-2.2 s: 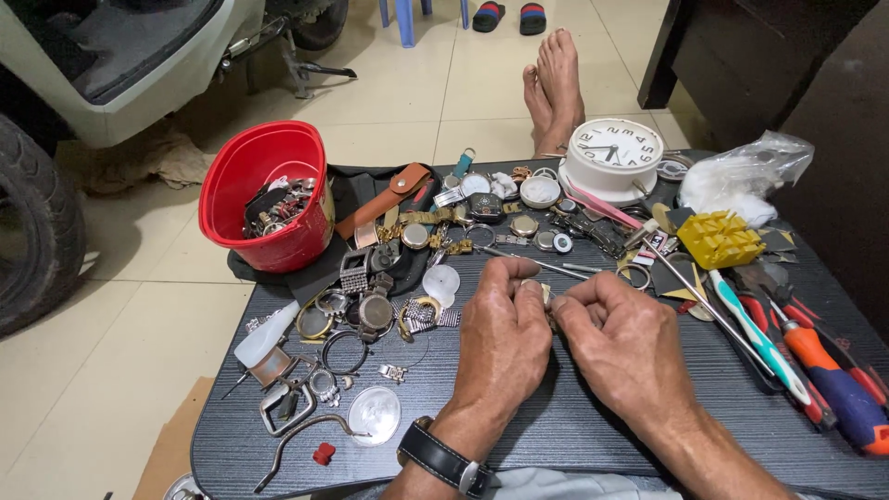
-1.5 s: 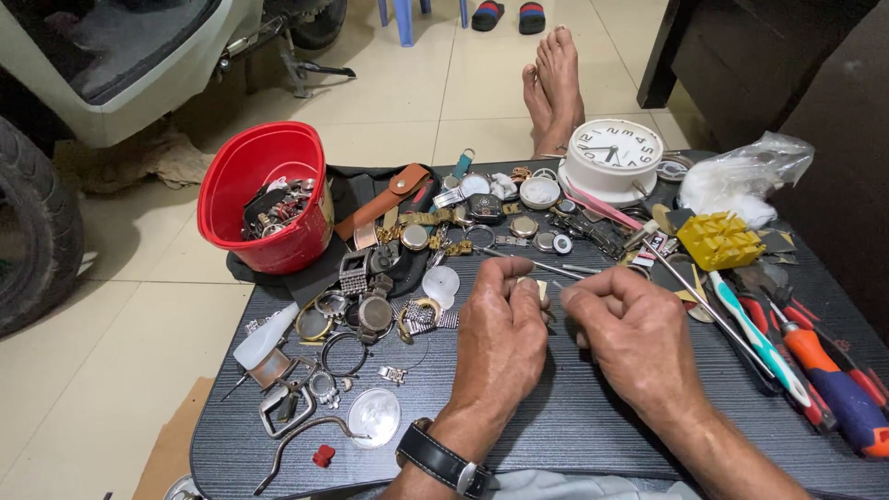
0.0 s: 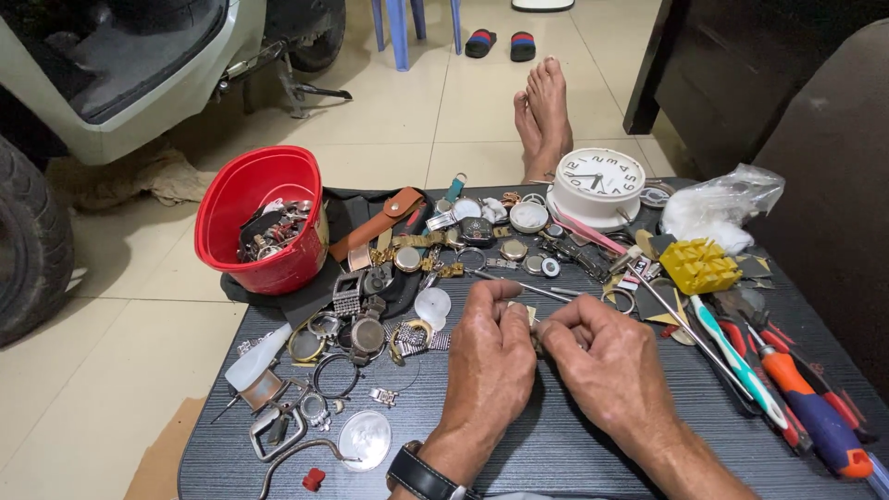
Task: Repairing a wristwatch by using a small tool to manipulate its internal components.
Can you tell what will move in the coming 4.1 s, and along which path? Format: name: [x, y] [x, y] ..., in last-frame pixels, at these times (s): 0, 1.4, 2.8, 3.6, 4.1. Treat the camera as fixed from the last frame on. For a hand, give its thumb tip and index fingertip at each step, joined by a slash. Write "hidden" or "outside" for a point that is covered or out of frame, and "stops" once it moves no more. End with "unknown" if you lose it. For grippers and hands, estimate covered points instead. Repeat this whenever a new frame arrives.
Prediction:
left hand: [516, 310]/[519, 292] [513, 311]/[515, 295] [520, 315]/[530, 310] [517, 315]/[516, 296] [516, 314]/[514, 297]

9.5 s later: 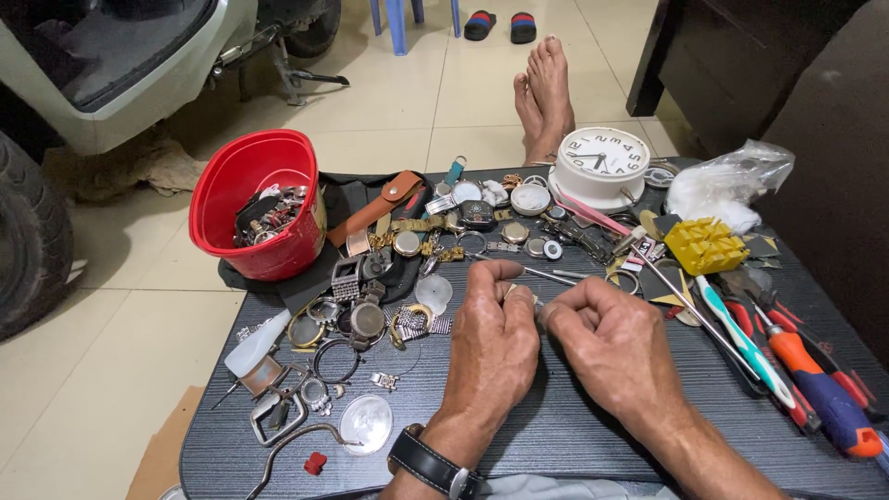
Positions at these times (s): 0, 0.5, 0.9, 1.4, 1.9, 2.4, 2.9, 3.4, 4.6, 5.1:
left hand: [521, 294]/[515, 273] [517, 293]/[514, 270] [519, 293]/[514, 272] [518, 293]/[515, 272] [517, 294]/[514, 271] [520, 292]/[516, 271] [533, 292]/[534, 283] [533, 297]/[545, 282] [528, 293]/[527, 275] [529, 295]/[530, 277]

